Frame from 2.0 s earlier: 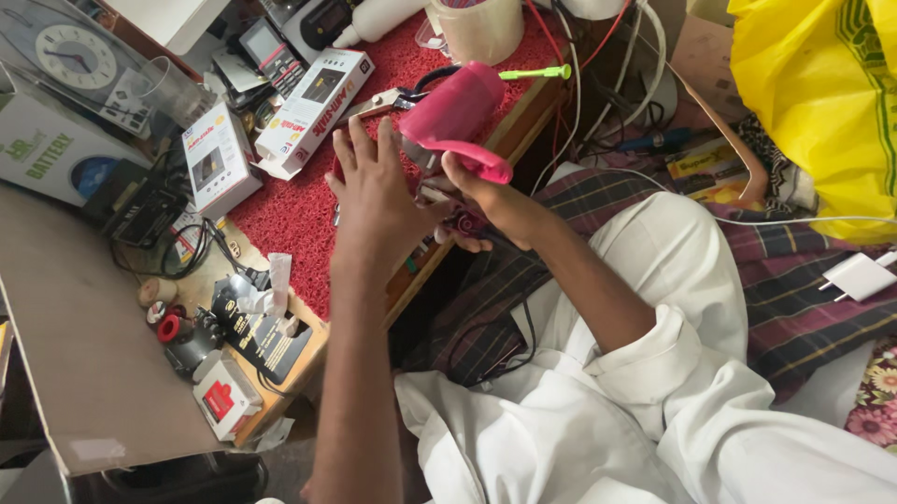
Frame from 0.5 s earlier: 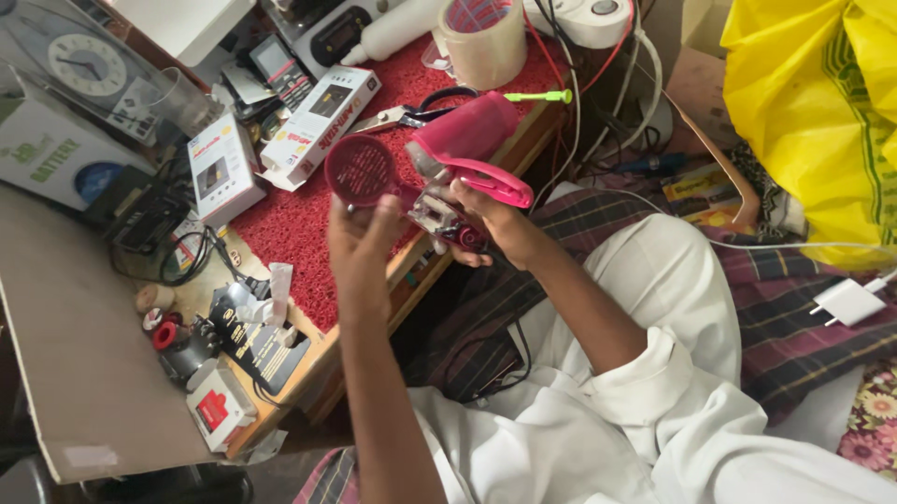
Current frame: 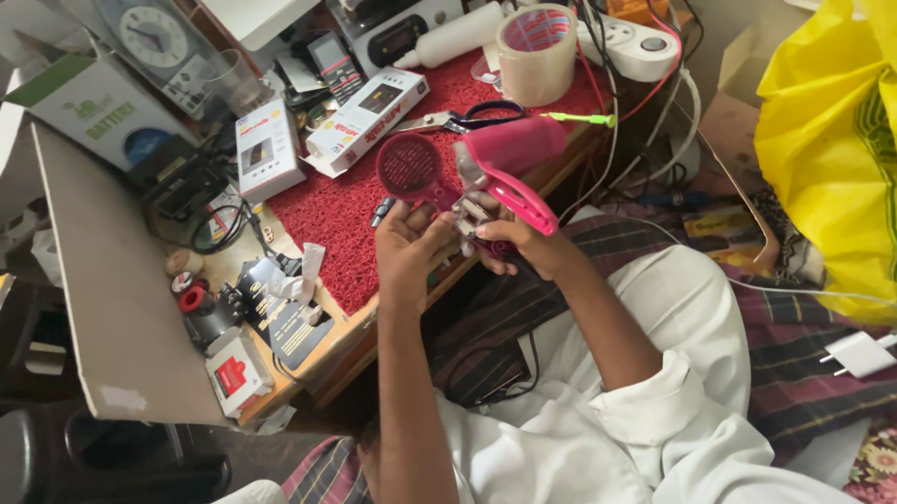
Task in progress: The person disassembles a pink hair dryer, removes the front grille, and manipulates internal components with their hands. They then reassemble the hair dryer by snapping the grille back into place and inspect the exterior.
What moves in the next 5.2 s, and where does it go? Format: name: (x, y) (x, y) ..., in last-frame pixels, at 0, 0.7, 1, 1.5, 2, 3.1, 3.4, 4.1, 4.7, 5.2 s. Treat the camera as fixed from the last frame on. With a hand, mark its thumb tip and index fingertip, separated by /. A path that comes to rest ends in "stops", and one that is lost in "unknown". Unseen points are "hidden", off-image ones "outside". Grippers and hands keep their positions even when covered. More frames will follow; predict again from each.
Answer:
pink hair dryer body: (513, 150) (516, 155) (526, 162) (534, 177) (535, 176) (552, 165) (550, 165) (528, 149) (534, 136) (523, 147)
pink grille cover with handle half: (412, 167) (410, 167) (415, 167) (416, 161) (422, 162) (453, 158) (452, 163) (439, 160) (450, 161) (451, 171)
left hand: (446, 216)/(437, 190) (451, 209)/(436, 184) (453, 211)/(438, 186) (454, 205)/(440, 184) (458, 210)/(447, 187) (464, 210)/(477, 202) (473, 219)/(476, 204) (469, 210)/(472, 210) (467, 208)/(482, 195) (476, 214)/(454, 175)
right hand: (480, 229)/(457, 216) (477, 219)/(459, 215) (469, 214)/(464, 227) (470, 208)/(469, 231) (518, 185)/(489, 211) (502, 221)/(501, 232) (502, 225)/(501, 227) (494, 228)/(491, 186) (511, 196)/(503, 186) (497, 210)/(490, 193)

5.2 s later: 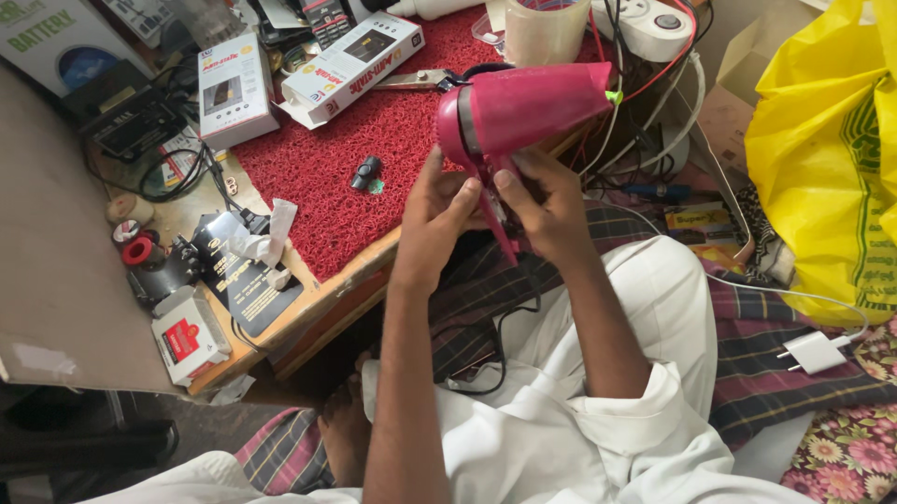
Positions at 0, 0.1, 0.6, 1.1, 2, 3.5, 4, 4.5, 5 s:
pink hair dryer body: (533, 109) (530, 105) (488, 132) (485, 135) (508, 124) (534, 116) (549, 110) (555, 106) (562, 106)
pink grille cover with handle half: (450, 129) (445, 128) (411, 170) (408, 168) (419, 141) (446, 136) (477, 104) (492, 96) (496, 89)
small black switch slider: (366, 174) (366, 174) (366, 174) (366, 174) (369, 167) hidden hidden (541, 193) (524, 183)
left hand: (473, 180)/(453, 134) (470, 186)/(434, 126) (461, 195)/(421, 122) (457, 187)/(400, 113) (380, 181)/(355, 160) (508, 197)/(508, 171) (535, 184)/(528, 164) (543, 212)/(535, 187) (521, 212)/(516, 171)
right hand: (499, 176)/(493, 157) (499, 178)/(491, 160) (483, 207)/(470, 204) (474, 201)/(463, 207) (511, 165)/(464, 168) (544, 156)/(505, 161) (558, 161)/(519, 153) (568, 153)/(510, 140) (571, 155)/(540, 139)

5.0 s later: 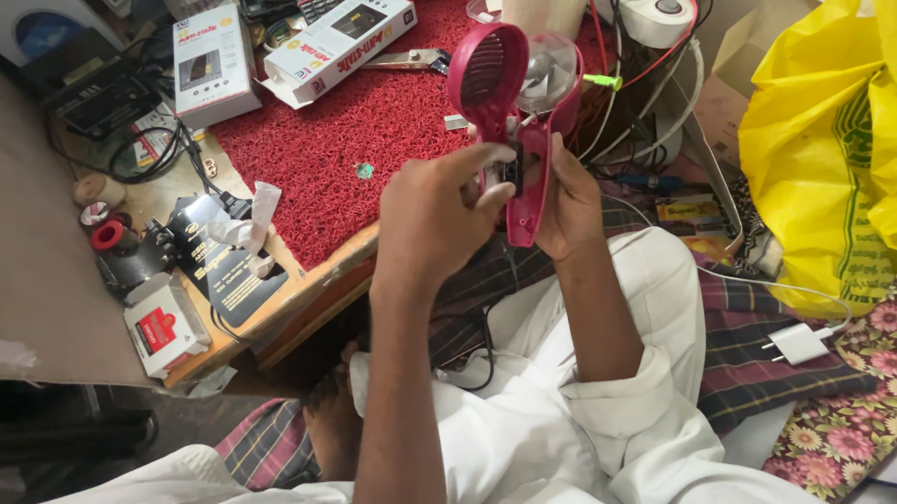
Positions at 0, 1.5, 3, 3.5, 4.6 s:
pink hair dryer body: (555, 90) (522, 102) (497, 140) stops
pink grille cover with handle half: (488, 70) (457, 87) (416, 100) (415, 101) (416, 123)
small black switch slider: (516, 168) (508, 192) (467, 221) (467, 221) hidden
left hand: (513, 198)/(508, 155) (412, 114)/(395, 61) (435, 101)/(397, 57) (426, 107)/(396, 70) (426, 120)/(403, 95)
right hand: (564, 140)/(532, 124) (539, 145)/(486, 136) (491, 183)/(468, 190) (482, 177)/(465, 198) (464, 197)/(450, 214)

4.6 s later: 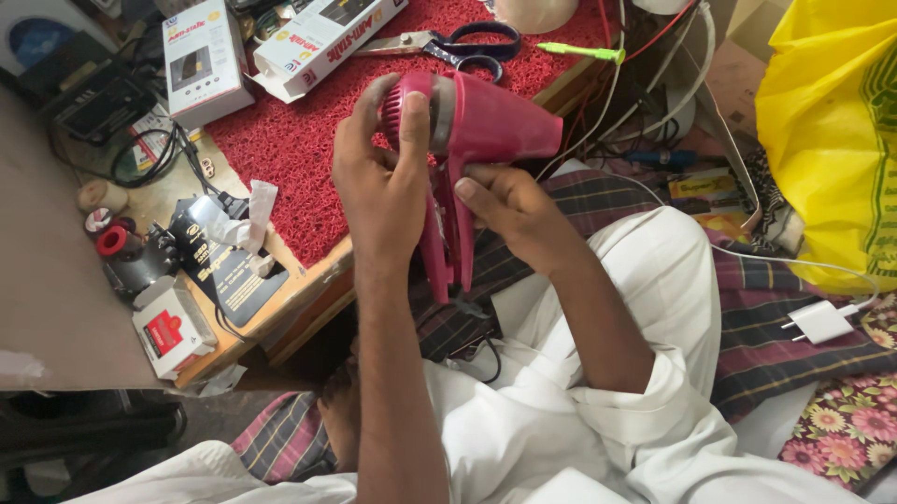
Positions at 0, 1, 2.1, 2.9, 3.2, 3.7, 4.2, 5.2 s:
pink hair dryer body: (499, 123) (497, 126) (490, 132) (266, 95) (212, 98) (254, 91) (244, 99) (271, 110)
pink grille cover with handle half: (406, 109) (410, 116) (424, 120) (200, 163) (152, 181) (195, 171) (182, 168) (208, 172)
left hand: (416, 105)/(392, 80) (415, 112)/(400, 82) (448, 102)/(417, 71) (196, 125)/(239, 97) (156, 142)/(176, 119) (201, 131)/(190, 116) (190, 108)/(198, 122) (327, 158)/(329, 153)
right hand: (460, 185)/(447, 203) (450, 204)/(447, 217) (479, 187)/(459, 201) (442, 264)/(432, 264) (424, 240)/(422, 268) (406, 249)/(396, 196) (373, 248)/(381, 197) (391, 238)/(382, 208)

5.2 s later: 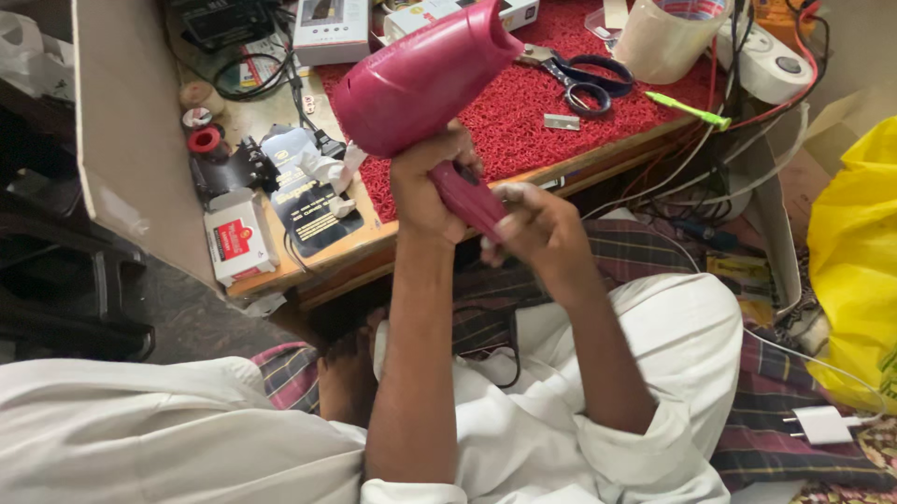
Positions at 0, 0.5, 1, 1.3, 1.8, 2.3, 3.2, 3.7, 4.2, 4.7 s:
pink hair dryer body: (428, 76) (504, 83) (529, 131) (533, 143) (537, 150) (547, 114) (568, 152) (578, 170) (606, 167) (520, 128)
pink grille cover with handle half: (350, 112) (423, 106) (438, 133) (450, 137) (456, 139) hidden hidden hidden (506, 147) (439, 131)
left hand: (457, 134)/(458, 131) (497, 143)/(503, 120) (463, 97)/(471, 90) (481, 104)/(486, 100) (477, 111)/(492, 108) (571, 99)/(498, 39) (605, 154)/(516, 139) (569, 163)/(508, 146) (569, 140)/(553, 75) (435, 85)/(481, 87)
right hand: (495, 222)/(484, 194) (490, 244)/(498, 233) (477, 256)/(480, 232) (466, 254)/(480, 232) (469, 253)/(471, 231) (489, 176)/(503, 177) (535, 204)/(526, 175) (549, 185)/(509, 159) (502, 243)/(514, 207) (481, 297)/(477, 259)

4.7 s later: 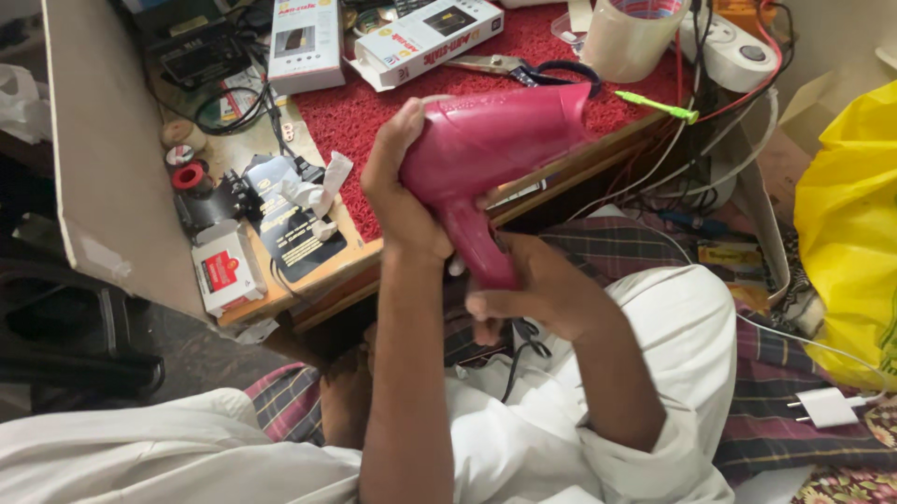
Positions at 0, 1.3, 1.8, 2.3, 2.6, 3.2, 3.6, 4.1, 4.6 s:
pink hair dryer body: (498, 139) (483, 143) (460, 150) (508, 155) (513, 138) (512, 139) (422, 151) (371, 162) (365, 164)
pink grille cover with handle half: (419, 147) (394, 153) (373, 156) (415, 145) (427, 126) (422, 127) (456, 67) (401, 93) (399, 107)
small black switch slider: hidden hidden hidden (497, 233) (495, 228) (492, 217) (489, 208) hidden hidden
left hand: (410, 104)/(457, 102) (365, 123)/(455, 150) (351, 131)/(441, 153) (451, 197)/(471, 105) (517, 203)/(521, 185) (513, 200)/(514, 178) (494, 180)/(497, 167) (474, 129)/(473, 160) (461, 165)/(452, 171)
right hand: (472, 305)/(468, 267) (502, 220)/(471, 228) (491, 221)/(474, 252) (512, 233)/(478, 219) (516, 222)/(489, 221) (516, 219)/(504, 216) (483, 232)/(506, 193) (477, 238)/(495, 222) (452, 248)/(469, 229)

